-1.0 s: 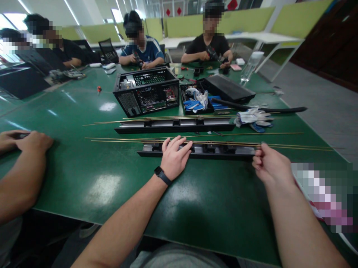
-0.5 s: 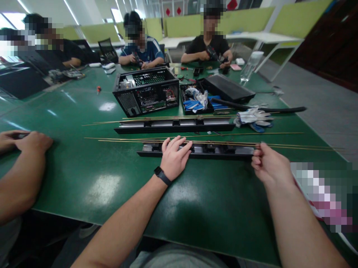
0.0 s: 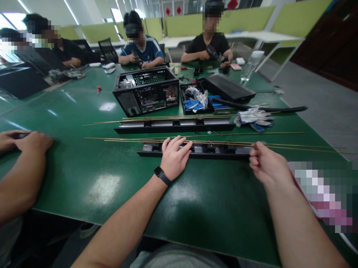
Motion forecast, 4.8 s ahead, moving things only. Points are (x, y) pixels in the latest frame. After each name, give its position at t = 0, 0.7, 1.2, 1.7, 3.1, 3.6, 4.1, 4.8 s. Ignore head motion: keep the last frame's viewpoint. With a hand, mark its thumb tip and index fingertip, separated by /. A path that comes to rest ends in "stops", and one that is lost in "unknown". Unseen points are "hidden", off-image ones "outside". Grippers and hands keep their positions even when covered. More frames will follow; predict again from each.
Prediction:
long thin brass rod: (227, 145) (237, 145) (246, 145) (251, 145) (265, 145) (271, 146) (258, 145) (240, 145)

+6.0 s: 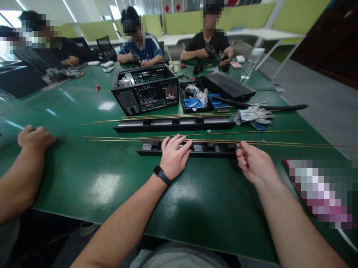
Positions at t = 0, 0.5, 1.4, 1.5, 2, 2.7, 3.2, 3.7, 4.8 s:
long thin brass rod: (210, 142) (202, 142) (189, 142) (184, 142) (179, 142) (172, 142) (166, 142) (162, 142) (162, 142)
right hand: (238, 137)/(243, 144) (242, 136)/(248, 144) (241, 136)/(248, 145) (236, 137)/(243, 145) (239, 139)/(243, 144) (238, 137)/(245, 145) (242, 137)/(247, 144) (234, 137)/(243, 144) (248, 135)/(254, 144)

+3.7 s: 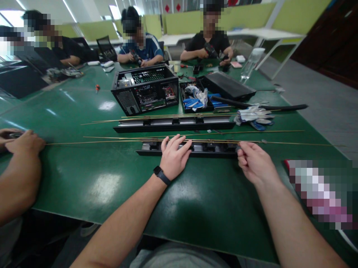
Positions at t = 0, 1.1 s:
right hand: (234, 137)/(243, 144) (247, 135)/(253, 144)

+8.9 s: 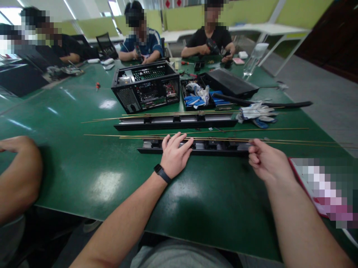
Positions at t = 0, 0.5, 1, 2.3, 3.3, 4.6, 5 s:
long thin brass rod: (242, 141) (229, 141) (217, 140) (195, 140) (184, 140) (172, 140) (168, 140)

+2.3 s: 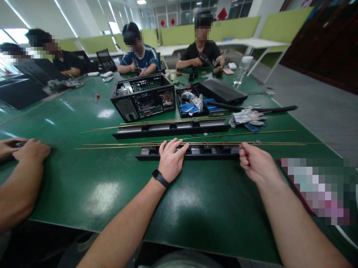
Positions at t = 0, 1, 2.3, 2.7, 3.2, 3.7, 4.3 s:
long thin brass rod: (191, 145) (180, 145) (169, 146) (165, 146) (164, 146) stops

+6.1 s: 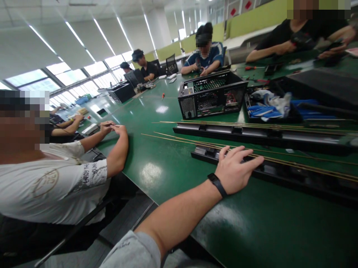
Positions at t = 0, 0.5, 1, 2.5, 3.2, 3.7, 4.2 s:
long thin brass rod: hidden hidden hidden (314, 171) outside outside outside

